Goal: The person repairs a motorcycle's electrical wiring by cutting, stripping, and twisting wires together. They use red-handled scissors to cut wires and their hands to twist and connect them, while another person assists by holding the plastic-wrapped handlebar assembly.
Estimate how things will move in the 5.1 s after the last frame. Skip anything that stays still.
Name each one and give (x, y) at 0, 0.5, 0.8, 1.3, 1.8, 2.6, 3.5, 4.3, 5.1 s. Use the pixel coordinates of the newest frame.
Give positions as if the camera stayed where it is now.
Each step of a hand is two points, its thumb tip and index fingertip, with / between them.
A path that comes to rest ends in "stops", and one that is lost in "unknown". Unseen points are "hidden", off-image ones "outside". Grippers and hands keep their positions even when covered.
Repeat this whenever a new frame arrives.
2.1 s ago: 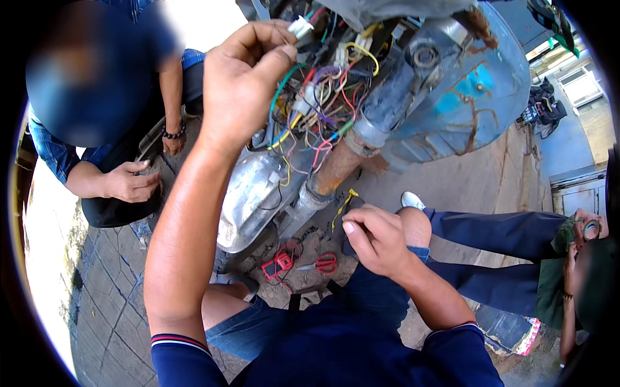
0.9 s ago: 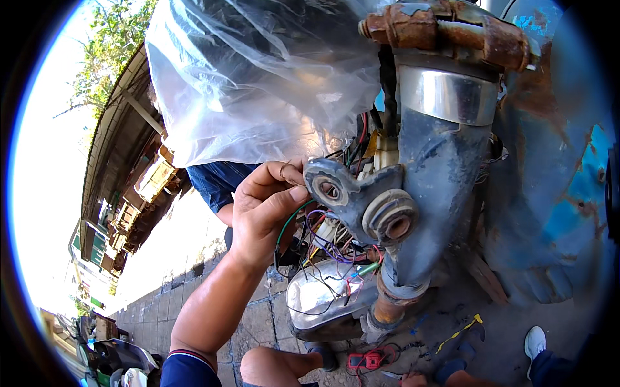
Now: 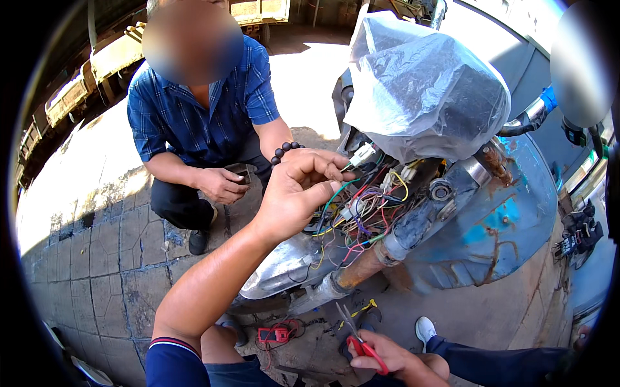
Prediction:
red-handled scissors: (358, 342) (382, 236) (385, 211) (370, 196) (366, 191) (369, 194) (382, 207) (370, 200) (359, 190)
left hand: (336, 186)/(338, 182) (354, 179)/(359, 171) (362, 169)/(361, 165) (363, 168)/(362, 166) (364, 167)/(364, 164) (364, 168)/(366, 161) (359, 166)/(361, 164) (360, 169)/(360, 166) (356, 172)/(359, 169)
right hand: (350, 367)/(353, 353) (417, 241)/(360, 281) (428, 204)/(369, 240) (421, 194)/(368, 229) (410, 190)/(370, 233) (408, 189)/(372, 234) (377, 227)/(419, 238) (381, 212)/(384, 247) (386, 194)/(373, 253)

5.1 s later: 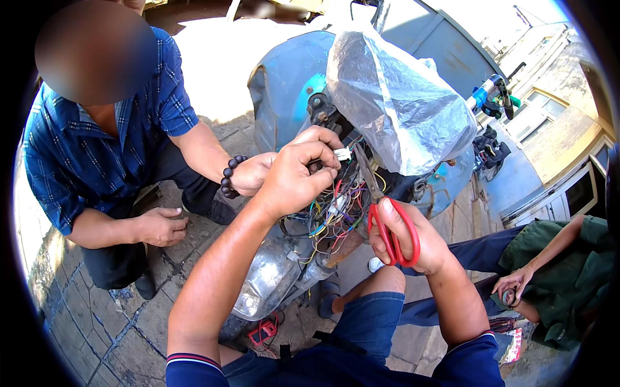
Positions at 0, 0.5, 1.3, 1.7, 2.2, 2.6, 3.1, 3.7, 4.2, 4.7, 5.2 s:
red-handled scissors: (382, 204) (394, 202) (394, 204) (392, 210) (377, 208) (376, 202) (376, 203) (369, 200) (382, 234) (304, 333) (300, 335)
thin black wire: hidden hidden (354, 148) (361, 151) (366, 146) (367, 146) (367, 142) (365, 139) (365, 143) (360, 146) (357, 147)
left hand: (330, 172)/(333, 169) (331, 167)/(333, 162) (351, 149)/(358, 143) (359, 146)/(361, 144) (361, 146)/(360, 141) (363, 150)/(364, 147) (363, 145)/(364, 148) (361, 142)/(363, 146) (357, 144)/(361, 145) (351, 145)/(357, 142) (343, 150)/(351, 140)
right hand: (385, 195)/(378, 238) (408, 192)/(394, 241) (414, 193)/(380, 229) (412, 205)/(376, 236) (358, 217)/(385, 217) (356, 212)/(385, 213) (357, 210)/(383, 216) (376, 196)/(363, 229) (409, 233)/(367, 262) (307, 340)/(311, 326) (361, 208)/(363, 189)

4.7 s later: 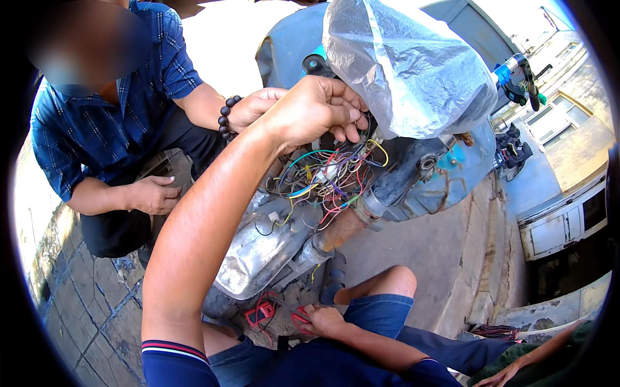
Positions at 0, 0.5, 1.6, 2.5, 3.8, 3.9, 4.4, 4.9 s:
right hand: (301, 326)/(308, 311) (359, 183)/(360, 159) (367, 124)/(371, 108) (362, 121)/(365, 107) (373, 123)/(373, 109) (370, 123)/(371, 108) (365, 111)/(367, 118) (365, 125)/(373, 110)

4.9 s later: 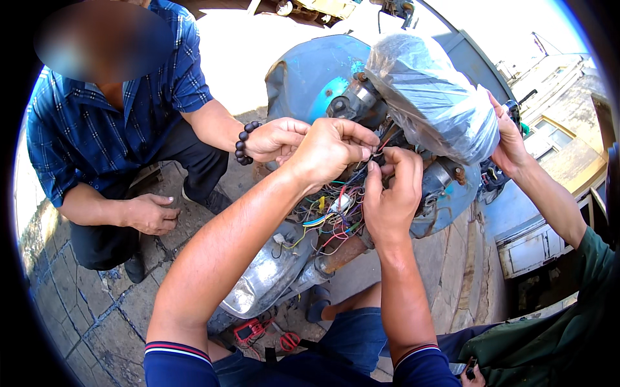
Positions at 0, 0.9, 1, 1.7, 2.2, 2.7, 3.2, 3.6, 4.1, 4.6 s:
thin black wire: (376, 154) (377, 154) (374, 154) (369, 152) (365, 158) (359, 162) (356, 157) (359, 163) (355, 160) (349, 150)
left hand: (369, 152)/(374, 143) (368, 158)/(375, 143) (367, 157)/(373, 142) (365, 159)/(372, 138) (366, 160)/(367, 131) (359, 150)/(357, 132) (349, 149)/(348, 138) (350, 156)/(346, 154) (353, 156)/(351, 155) (348, 143)/(346, 138)
right hand: (378, 165)/(386, 152) (382, 166)/(387, 151) (378, 165)/(383, 151) (374, 159)/(377, 146) (371, 156)/(372, 155) (356, 177)/(374, 158) (364, 171)/(366, 159) (360, 185)/(374, 161) (321, 314)/(322, 297) (308, 307)/(310, 287)

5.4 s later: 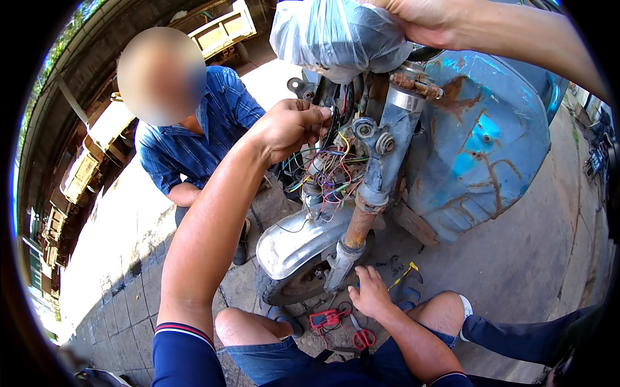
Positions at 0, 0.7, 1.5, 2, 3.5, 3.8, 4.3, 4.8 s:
left hand: (330, 108)/(327, 120) (321, 118)/(324, 121) (326, 117)/(324, 120) (326, 122)/(323, 119) (324, 113)/(320, 117) (327, 114)/(322, 117) (328, 102)/(325, 113) (322, 104)/(325, 110)

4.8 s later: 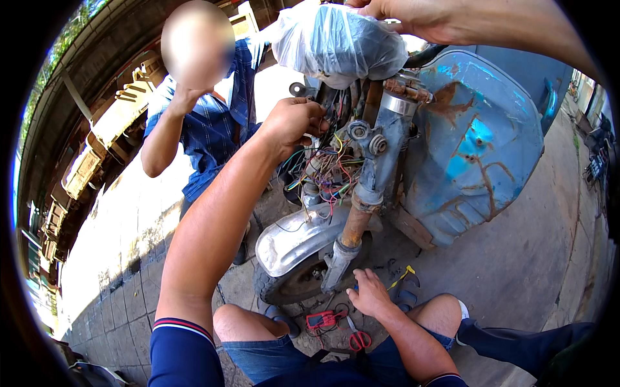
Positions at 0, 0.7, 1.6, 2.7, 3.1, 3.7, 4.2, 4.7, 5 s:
white plastic wire connector: hidden hidden hidden hidden hidden hidden (330, 121) (332, 124) (307, 108)
left hand: (322, 108)/(324, 113) (321, 111)/(328, 113) (329, 112)/(320, 120) (317, 108)/(315, 111) (324, 106)/(323, 110) (328, 110)/(327, 117) (318, 107)/(325, 118) (325, 132)/(330, 112) (316, 116)/(313, 104)
right hand: (351, 291)/(358, 272) (351, 291)/(358, 271) (351, 292)/(358, 272) (350, 293)/(356, 273) (350, 293)/(356, 273) (351, 295)/(357, 278) (349, 305)/(353, 290) (349, 303)/(353, 289) (344, 302)/(349, 288)

